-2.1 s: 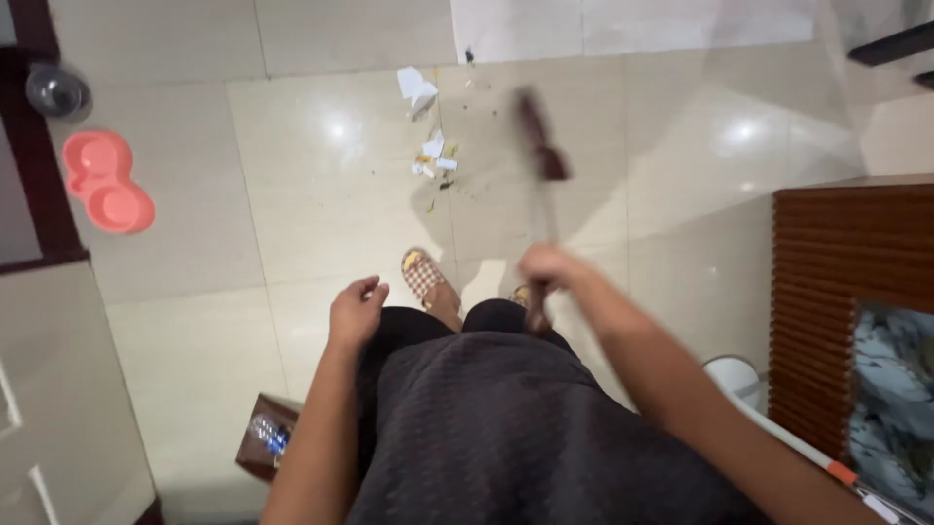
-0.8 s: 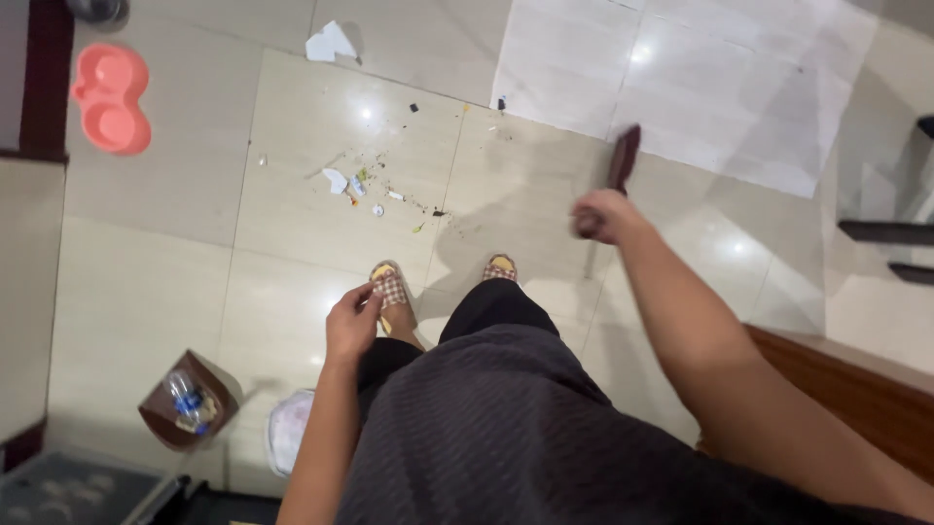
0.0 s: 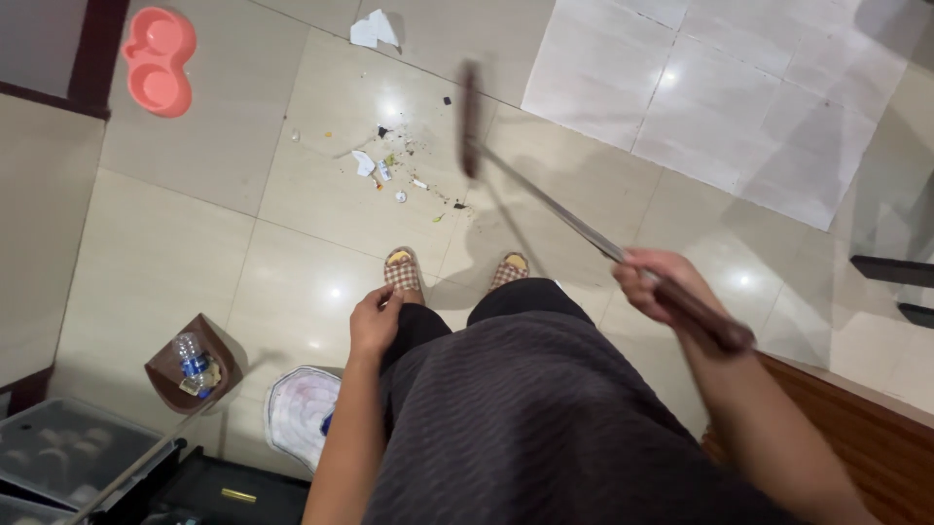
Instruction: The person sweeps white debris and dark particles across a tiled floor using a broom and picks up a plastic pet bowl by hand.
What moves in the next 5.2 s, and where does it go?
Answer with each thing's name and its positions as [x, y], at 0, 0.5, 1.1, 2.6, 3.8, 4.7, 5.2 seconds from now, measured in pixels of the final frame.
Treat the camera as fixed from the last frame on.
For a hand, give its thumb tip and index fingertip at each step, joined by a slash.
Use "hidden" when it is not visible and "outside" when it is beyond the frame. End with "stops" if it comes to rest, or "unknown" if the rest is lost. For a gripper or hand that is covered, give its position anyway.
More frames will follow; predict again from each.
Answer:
broom with maroon head and metal handle: [562, 214] [517, 252] [452, 232] [566, 352] [634, 414] [628, 434] [693, 465]
left hand: [399, 291]/[389, 288] [355, 306]/[347, 300] [327, 285]/[322, 277] [392, 305]/[385, 295] [457, 347]/[446, 335] [483, 373]/[474, 360] [527, 379]/[518, 360]
right hand: [623, 255]/[630, 264] [488, 295]/[495, 297] [511, 305]/[497, 287] [541, 400]/[546, 406] [602, 456]/[602, 464] [644, 519]/[635, 503] [649, 458]/[649, 463]

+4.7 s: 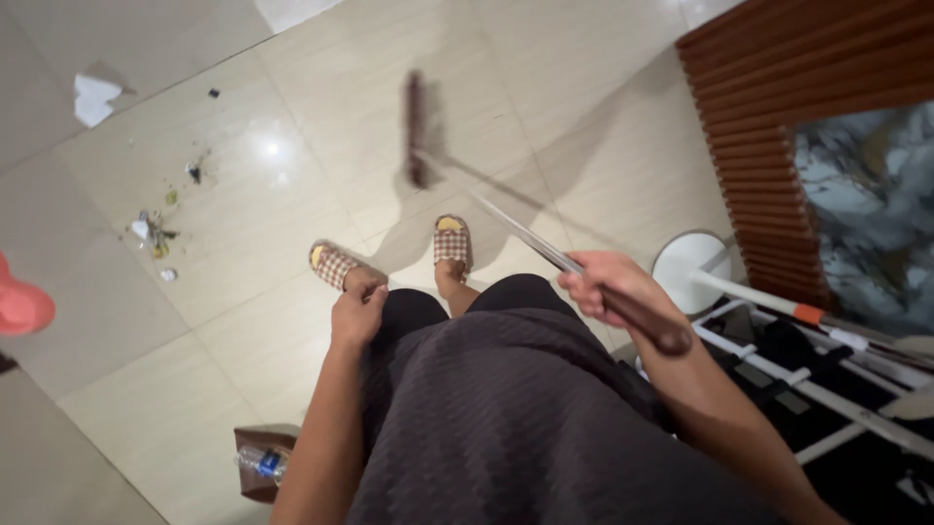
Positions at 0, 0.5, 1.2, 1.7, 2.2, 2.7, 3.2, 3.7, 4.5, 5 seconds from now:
broom with maroon head and metal handle: [504, 222] [648, 188] [483, 186] [577, 143] [674, 83] [622, 79] [395, 114] [317, 156] [116, 260] [205, 235]
left hand: [383, 287]/[375, 283] [412, 257]/[400, 249] [390, 285]/[383, 279] [406, 252]/[396, 245] [407, 234]/[395, 228] [399, 246]/[390, 241] [360, 275]/[354, 271] [263, 282]/[262, 278] [167, 338]/[173, 332] [146, 322]/[151, 315]
right hand: [577, 281]/[563, 274] [607, 220]/[610, 224] [479, 278]/[486, 275] [604, 226]/[596, 207] [660, 129]/[663, 127] [567, 132]/[568, 135] [407, 214]/[409, 211] [405, 185]/[399, 186] [178, 289]/[180, 283] [260, 277]/[274, 277]

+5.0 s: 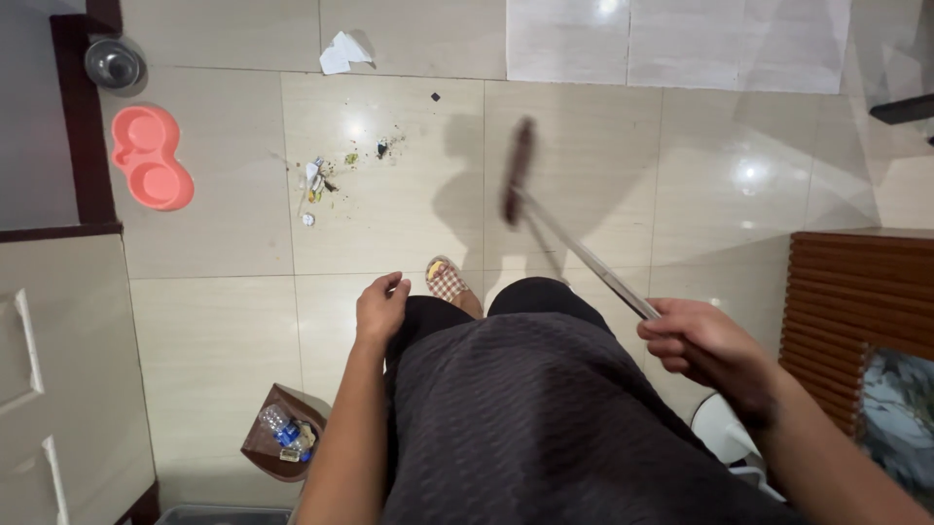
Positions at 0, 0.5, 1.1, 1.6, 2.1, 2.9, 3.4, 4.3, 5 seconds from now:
broom with maroon head and metal handle: [591, 262] [557, 258] [611, 235] [801, 212] [744, 142] [777, 41] [643, 20] outside outside
large crumpled white paper: [343, 54] [343, 54] [343, 54] [343, 54] [343, 54] [343, 54] [343, 54] [343, 54] outside
left hand: [406, 281]/[397, 274] [411, 292]/[402, 287] [441, 264]/[432, 257] [522, 223]/[507, 218] [625, 179]/[602, 178] [591, 129]/[571, 131] [521, 124]/[504, 129] [468, 132]/[456, 140] [467, 98]/[455, 106]
right hand: [649, 320]/[637, 320] [551, 317]/[565, 327] [682, 311]/[657, 301] [771, 260]/[770, 265] [698, 204]/[697, 213] [813, 95]/[800, 97] [610, 103]/[616, 119] outside [591, 18]/[565, 18]

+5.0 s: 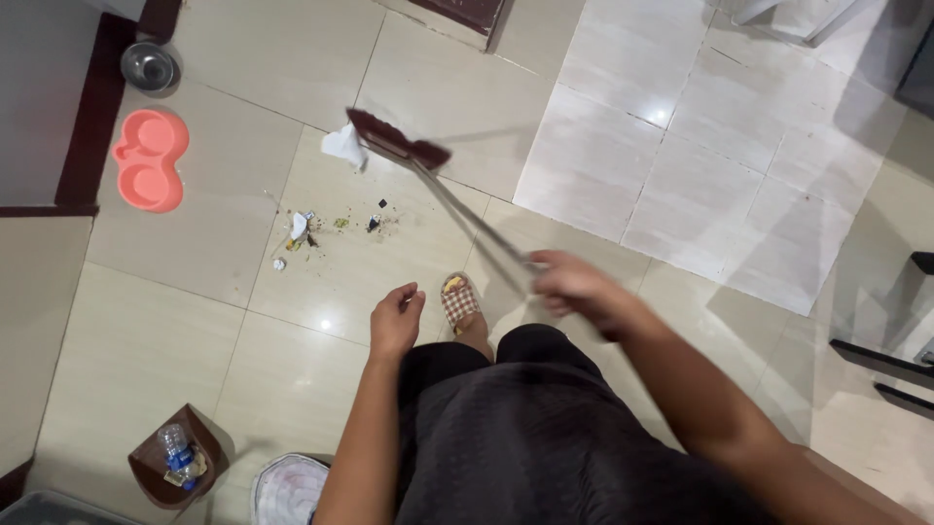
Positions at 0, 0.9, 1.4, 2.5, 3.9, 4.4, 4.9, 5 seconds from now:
broom with maroon head and metal handle: [467, 214] [496, 285] [544, 309] [526, 284] [712, 327] [843, 362] [874, 285] [828, 266]
left hand: [420, 293]/[412, 287] [432, 311]/[422, 302] [432, 315]/[423, 306] [445, 323]/[436, 315] [672, 350]/[652, 335] [694, 343]/[674, 328] stops
right hand: [540, 291]/[528, 262] [493, 364]/[495, 367] [635, 387]/[603, 383] [622, 391]/[594, 356] [698, 389]/[701, 396] [855, 434]/[836, 417] [822, 303]/[822, 311] [781, 317]/[785, 325]

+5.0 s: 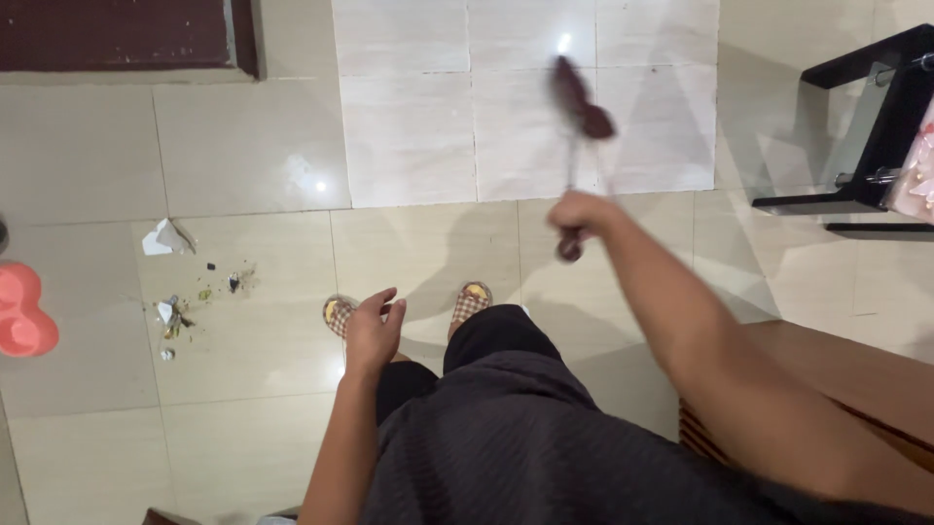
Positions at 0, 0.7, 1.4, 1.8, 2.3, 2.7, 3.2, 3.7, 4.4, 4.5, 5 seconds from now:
broom with maroon head and metal handle: [574, 153] [407, 270] [207, 332] [189, 309] [382, 306] [292, 333] [509, 408] [623, 416] [470, 467] [502, 459] [719, 430]
left hand: [401, 302]/[391, 291] [333, 333]/[330, 323] [204, 388]/[207, 380] [202, 366]/[207, 357] [222, 351]/[224, 341] [285, 371]/[283, 361] [411, 415]/[408, 399] [415, 468]/[410, 451] [432, 478]/[428, 458] [432, 473]/[427, 452] [489, 445]/[482, 426]
right hand: [558, 225]/[563, 231] [509, 358]/[496, 330] [220, 409]/[222, 406] [279, 342]/[289, 348] [365, 398]/[372, 393] [338, 396]/[343, 385] [542, 523]/[532, 476] [578, 467]/[578, 473] outside/[512, 524] outside/[524, 521] [676, 497]/[676, 488]

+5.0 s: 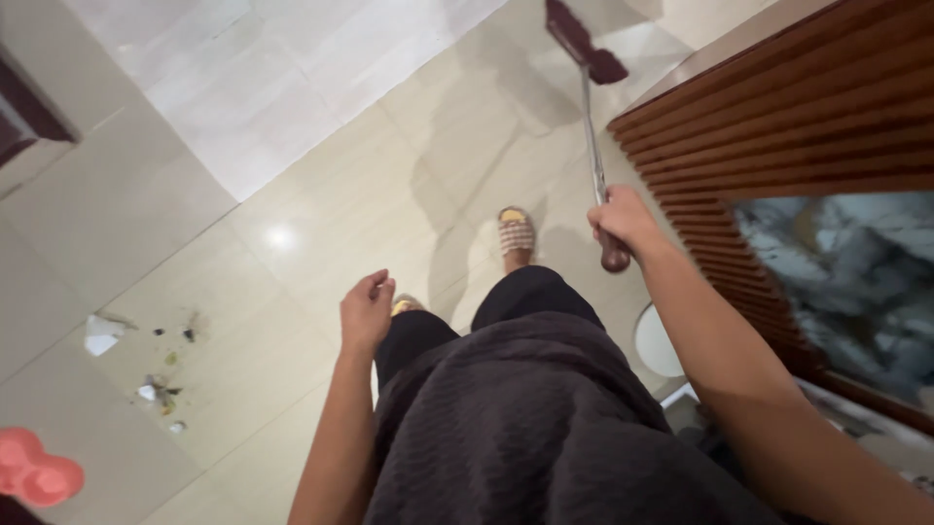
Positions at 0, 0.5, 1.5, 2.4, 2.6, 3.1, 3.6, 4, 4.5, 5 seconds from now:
broom with maroon head and metal handle: [591, 128] [698, 9] [423, 261] [348, 399] [304, 446] [329, 429] [599, 311] [509, 385] [420, 385] [603, 354]
left hand: [390, 280]/[383, 273] [508, 204]/[496, 196] [408, 336]/[401, 330] [334, 465]/[332, 455] [349, 481]/[348, 472] [397, 455]/[392, 447] [439, 422]/[430, 413] [454, 425]/[443, 415] [462, 443]/[452, 434] [490, 397]/[480, 383]
right hand: [594, 218]/[595, 213] [690, 70]/[694, 72] [494, 337]/[487, 303] [363, 432]/[379, 440] [331, 475]/[335, 483] [431, 413]/[428, 412] [610, 359]/[615, 371] [519, 446]/[523, 453] [532, 398]/[498, 379] [646, 434]/[630, 411]

